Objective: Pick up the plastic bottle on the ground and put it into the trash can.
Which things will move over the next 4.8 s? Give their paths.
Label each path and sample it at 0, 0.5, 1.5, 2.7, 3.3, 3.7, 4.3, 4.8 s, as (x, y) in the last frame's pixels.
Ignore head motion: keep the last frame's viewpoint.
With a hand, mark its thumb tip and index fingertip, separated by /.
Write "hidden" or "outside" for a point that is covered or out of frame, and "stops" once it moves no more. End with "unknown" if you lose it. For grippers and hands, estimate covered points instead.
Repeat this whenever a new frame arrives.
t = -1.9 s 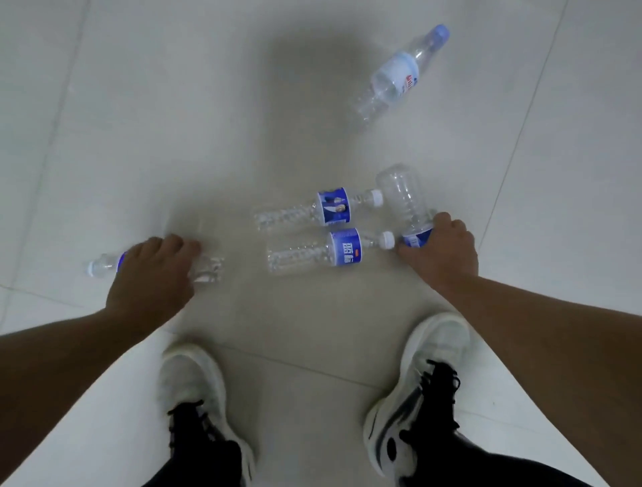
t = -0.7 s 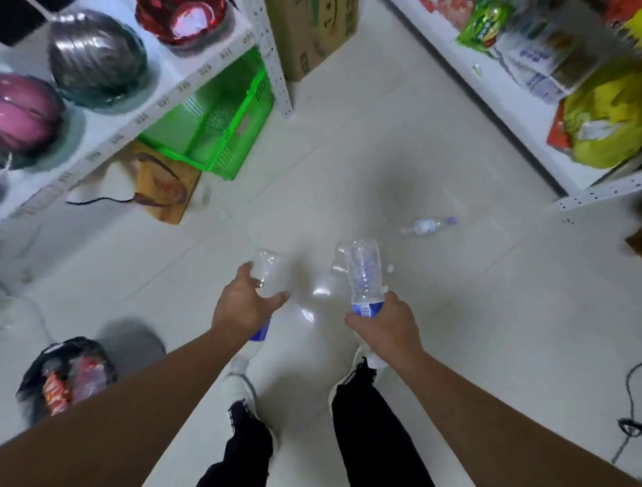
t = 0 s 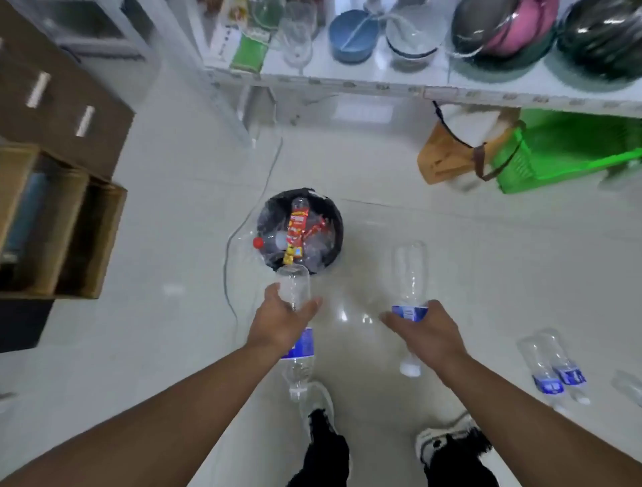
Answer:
clear plastic bottle with blue label: (297, 329) (258, 296) (292, 241) (290, 233) stops
clear plastic bottle with blue label and white cap: (409, 307) (344, 247) (317, 234) stops
left hand: (320, 295)/(281, 282) (266, 260)/(233, 248) (289, 210)/(275, 206) (380, 282)/(390, 251) outside/(641, 465) (611, 470)/(629, 436) outside (543, 388)/(564, 382)
right hand: (383, 315)/(410, 320) (325, 247)/(351, 252) (306, 226)/(328, 218) (449, 367)/(482, 354) outside outside outside outside

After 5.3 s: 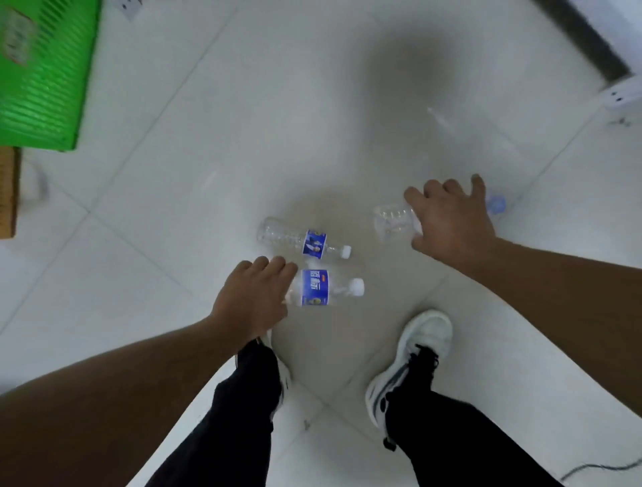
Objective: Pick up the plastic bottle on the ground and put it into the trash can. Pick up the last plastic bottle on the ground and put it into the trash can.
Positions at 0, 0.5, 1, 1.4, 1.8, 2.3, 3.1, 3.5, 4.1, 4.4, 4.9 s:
clear bottle with blue and yellow label: (301, 287) (180, 356) outside outside outside outside outside outside stops
clear bottle with pale label and blue cap: (437, 215) outside outside outside outside outside outside outside stops
left hand: (280, 303)/(285, 275) (160, 454)/(115, 367) outside outside outside outside outside outside outside outside (94, 348)/(124, 251)
right hand: (420, 244)/(416, 199) (559, 311)/(547, 146) outside outside outside outside outside outside outside outside/(100, 414) (177, 388)/(275, 316)

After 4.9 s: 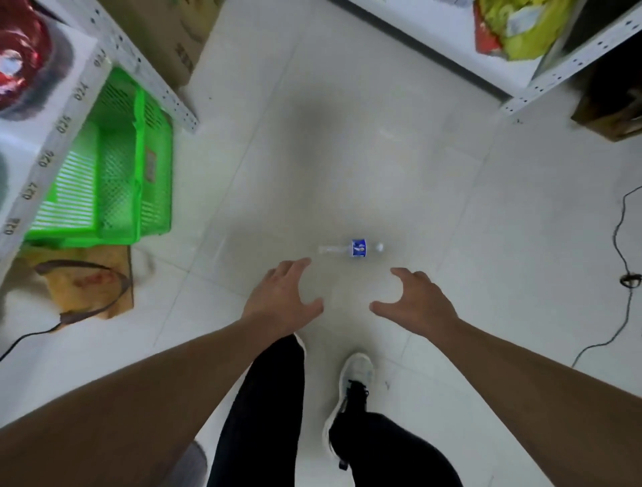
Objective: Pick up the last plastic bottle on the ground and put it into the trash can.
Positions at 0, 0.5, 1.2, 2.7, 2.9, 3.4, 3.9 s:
clear bottle with blue picture label: (351, 248) (351, 248) (369, 222) outside outside outside outside
left hand: (322, 301)/(309, 258) (330, 261)/(324, 235) (331, 245)/(331, 212) outside outside outside outside
right hand: (369, 305)/(390, 268) (359, 265)/(367, 238) (392, 238)/(382, 213) outside outside outside outside

